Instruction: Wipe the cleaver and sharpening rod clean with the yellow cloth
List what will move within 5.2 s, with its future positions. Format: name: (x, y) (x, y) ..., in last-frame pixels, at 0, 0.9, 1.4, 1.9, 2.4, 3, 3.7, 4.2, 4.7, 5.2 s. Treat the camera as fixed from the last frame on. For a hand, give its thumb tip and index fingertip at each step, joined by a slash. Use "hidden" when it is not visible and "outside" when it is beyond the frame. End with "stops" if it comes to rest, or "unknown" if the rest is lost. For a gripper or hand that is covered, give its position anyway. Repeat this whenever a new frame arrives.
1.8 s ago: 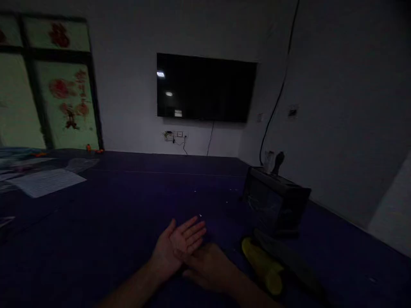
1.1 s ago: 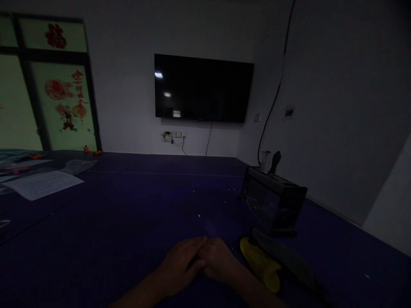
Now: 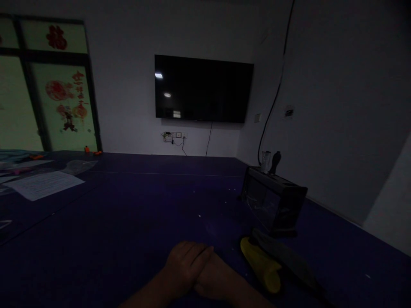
left hand: (204, 263)/(214, 250) (200, 264)/(210, 250) (205, 273)/(210, 250) (192, 238)/(193, 239) (190, 234)/(183, 250) (177, 241)/(195, 220) (178, 243)/(189, 246) (177, 247)/(183, 255) (179, 246)/(182, 256) (185, 235)/(191, 238)
right hand: (190, 281)/(181, 272) (191, 285)/(184, 277) (190, 287)/(183, 279) (232, 233)/(232, 225) (259, 223)/(254, 225) (237, 219)/(224, 210) (234, 226)/(225, 229) (235, 226)/(228, 231) (233, 225)/(228, 231) (224, 219)/(217, 219)

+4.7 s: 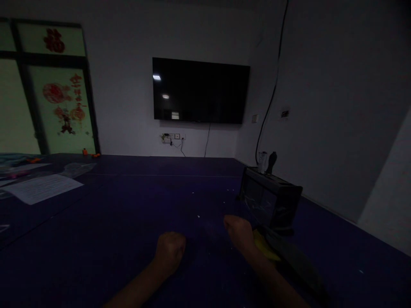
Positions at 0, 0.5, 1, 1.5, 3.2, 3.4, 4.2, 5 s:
black knife holder with sharpening rod: (270, 200) (270, 200) (270, 200) (270, 200) (270, 200) (270, 200) (268, 201) (257, 184)
steel cleaver with patterned handle: (262, 169) (262, 169) (262, 169) (262, 169) (262, 169) (262, 169) (262, 169) (249, 156)
left hand: (178, 246)/(182, 256) (183, 235)/(190, 238) (187, 237)/(194, 234) (178, 236)/(193, 228) (178, 236)/(189, 229) (178, 237)/(189, 231) (183, 241)/(195, 236) (185, 238)/(195, 234)
right hand: (231, 225)/(226, 231) (222, 218)/(215, 219) (221, 218)/(215, 214) (230, 221)/(217, 214) (270, 181)/(323, 186) (265, 182)/(315, 187) (265, 188)/(301, 192) (259, 174)/(287, 170)

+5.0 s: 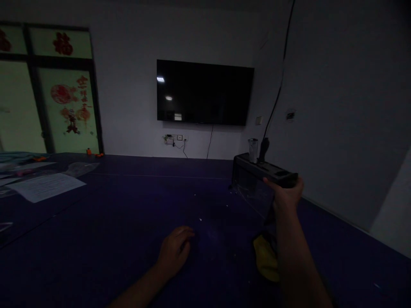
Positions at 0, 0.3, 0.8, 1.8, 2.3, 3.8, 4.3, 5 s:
black knife holder with sharpening rod: (262, 187) (237, 181) (190, 200) (193, 203) (169, 186) (142, 192) stops
steel cleaver with patterned handle: (253, 158) (234, 150) (190, 162) (192, 167) (169, 158) (143, 165) stops
left hand: (186, 242)/(196, 238) (188, 209)/(184, 194) (164, 178)/(163, 162) (180, 184)/(168, 159) (165, 174)/(144, 158) (142, 177)/(120, 170) (146, 179)/(119, 170) (135, 157)/(144, 172)
right hand: (264, 177)/(294, 174) (249, 173)/(267, 163) (215, 184)/(216, 174) (218, 185)/(218, 172) (232, 168)/(228, 165) (236, 168)/(225, 171) (243, 172)/(240, 172) (256, 231)/(248, 231)

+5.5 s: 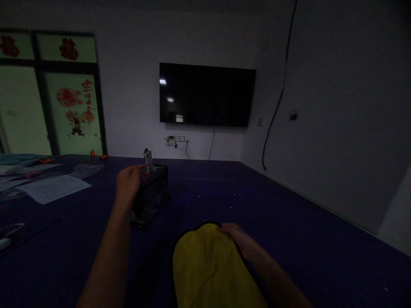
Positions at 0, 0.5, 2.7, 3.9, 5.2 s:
steel cleaver with patterned handle: (150, 168) (150, 161) (172, 136) (214, 212) (205, 215)
yellow and grey cloth: (212, 269) (210, 273) (222, 278) (226, 268) (230, 261)
left hand: (139, 169)/(147, 165) (151, 159)/(141, 158) (161, 106)/(160, 114) (170, 206)/(177, 207) (204, 236)/(199, 255)
right hand: (217, 226)/(215, 230) (210, 239)/(214, 246) (211, 232)/(210, 241) (225, 218)/(224, 228) (233, 212)/(229, 216)

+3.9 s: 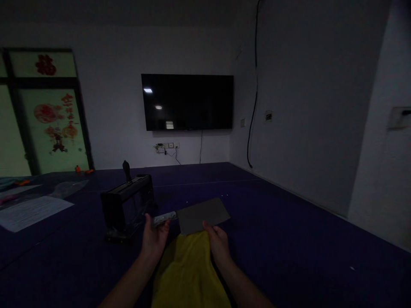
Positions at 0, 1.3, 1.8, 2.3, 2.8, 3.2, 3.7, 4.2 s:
steel cleaver with patterned handle: (195, 217) (185, 221) (186, 221) (188, 215) (181, 216) (180, 218) (185, 214) (183, 218)
yellow and grey cloth: (190, 274) (204, 265) (218, 230) (200, 237) (199, 235) (205, 231) (200, 231) (204, 227)
left hand: (151, 217)/(158, 217) (183, 244)/(180, 264) (183, 243)/(177, 268) (186, 248)/(183, 268) (185, 246)/(179, 263) (185, 243)/(178, 258) (187, 247)/(181, 257) (187, 247)/(179, 255)
right hand: (204, 222)/(205, 232) (211, 216)/(209, 220) (219, 222)/(217, 216) (181, 260)/(174, 237) (196, 250)/(176, 236) (205, 240)/(186, 229) (198, 244)/(179, 234) (205, 237)/(188, 225)

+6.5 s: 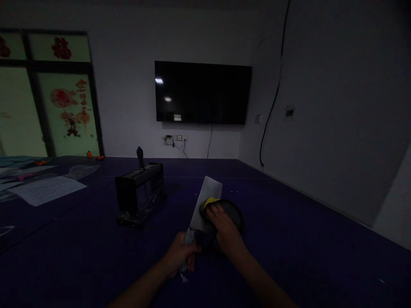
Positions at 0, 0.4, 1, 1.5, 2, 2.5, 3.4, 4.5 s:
yellow and grey cloth: (222, 218) (223, 218) (219, 218) (226, 214) (215, 210) (216, 214) (228, 211) (234, 210)
right hand: (223, 229)/(204, 209) (225, 230)/(207, 208) (222, 233)/(201, 214) (227, 225)/(211, 205) (217, 222)/(198, 206) (216, 226)/(197, 211) (225, 221)/(210, 202) (229, 219)/(217, 197)

